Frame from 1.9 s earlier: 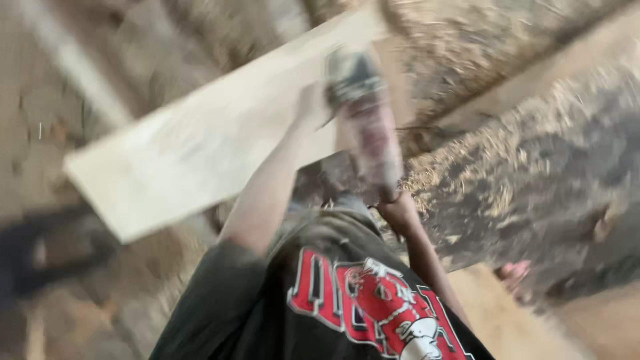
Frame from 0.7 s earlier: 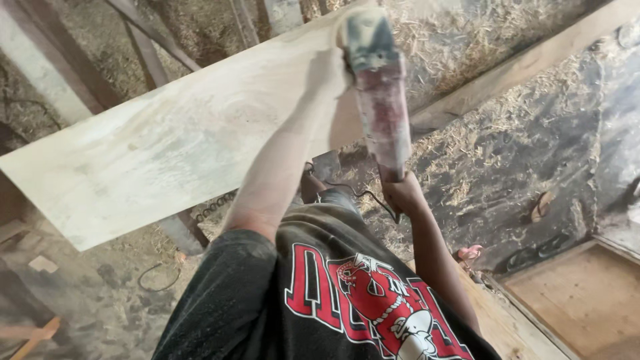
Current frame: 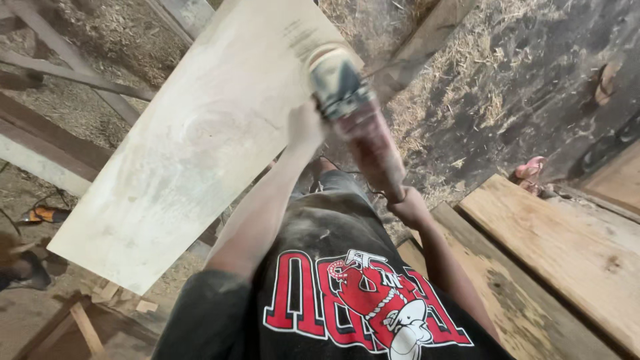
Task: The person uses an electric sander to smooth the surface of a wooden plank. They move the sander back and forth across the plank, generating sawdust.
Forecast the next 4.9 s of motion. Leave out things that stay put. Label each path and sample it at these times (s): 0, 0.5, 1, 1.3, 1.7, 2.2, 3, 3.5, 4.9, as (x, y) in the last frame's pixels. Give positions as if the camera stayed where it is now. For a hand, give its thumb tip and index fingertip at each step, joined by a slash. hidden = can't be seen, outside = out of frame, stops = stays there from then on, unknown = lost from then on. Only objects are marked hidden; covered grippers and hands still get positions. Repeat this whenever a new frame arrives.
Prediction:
red and silver electric sander: (358, 120) (405, 119) (327, 130) (350, 125) (400, 85) (350, 75) (400, 65) (342, 75) (343, 110)
left hand: (329, 112)/(326, 106) (383, 99)/(377, 92) (299, 124)/(292, 121) (324, 118)/(317, 114) (385, 61)/(367, 60) (315, 57)/(313, 52) (368, 35)/(368, 30) (300, 63)/(298, 65) (304, 106)/(305, 106)
right hand: (389, 207)/(392, 204) (399, 205)/(401, 208) (367, 205)/(368, 200) (388, 205)/(390, 202) (411, 183)/(415, 181) (383, 169)/(385, 167) (407, 164)/(410, 166) (373, 169)/(378, 170) (388, 183)/(392, 181)

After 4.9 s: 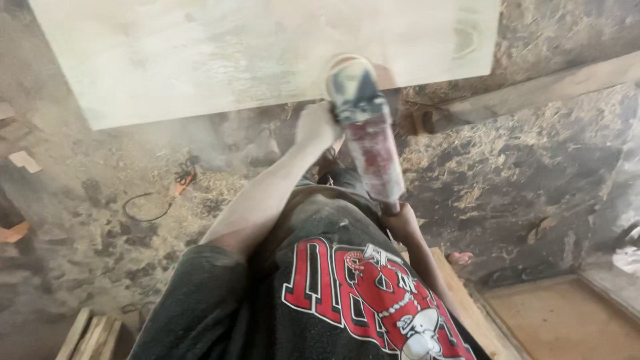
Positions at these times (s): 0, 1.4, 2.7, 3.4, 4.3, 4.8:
red and silver electric sander: (367, 132) (218, 164) (492, 106) (367, 85) (290, 119) (271, 122)
left hand: (336, 116)/(335, 116) (182, 159)/(183, 163) (465, 65)/(463, 62) (328, 67)/(327, 63) (249, 120)/(245, 113) (233, 124)/(232, 119)
right hand: (381, 213)/(385, 211) (282, 217)/(295, 205) (459, 194)/(463, 198) (379, 180)/(386, 171) (342, 185)/(356, 179) (329, 187)/(329, 181)

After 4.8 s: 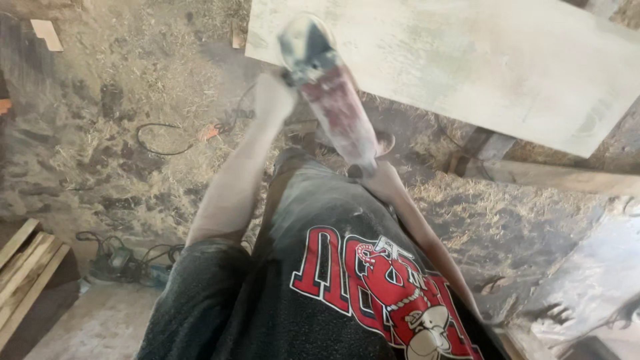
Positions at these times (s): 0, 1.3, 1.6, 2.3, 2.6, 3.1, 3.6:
red and silver electric sander: (328, 96) (480, 169) (444, 150) (337, 144) (432, 147) (545, 166) (453, 113)
left hand: (291, 83)/(291, 78) (467, 139)/(463, 137) (434, 123)/(430, 121) (306, 126)/(302, 127) (416, 120)/(410, 117) (534, 126)/(532, 117) (433, 82)/(431, 80)
right hand: (358, 177)/(357, 172) (430, 243)/(432, 247) (412, 226)/(415, 229) (373, 221)/(380, 209) (423, 238)/(425, 236) (482, 245)/(485, 247) (424, 207)/(424, 210)

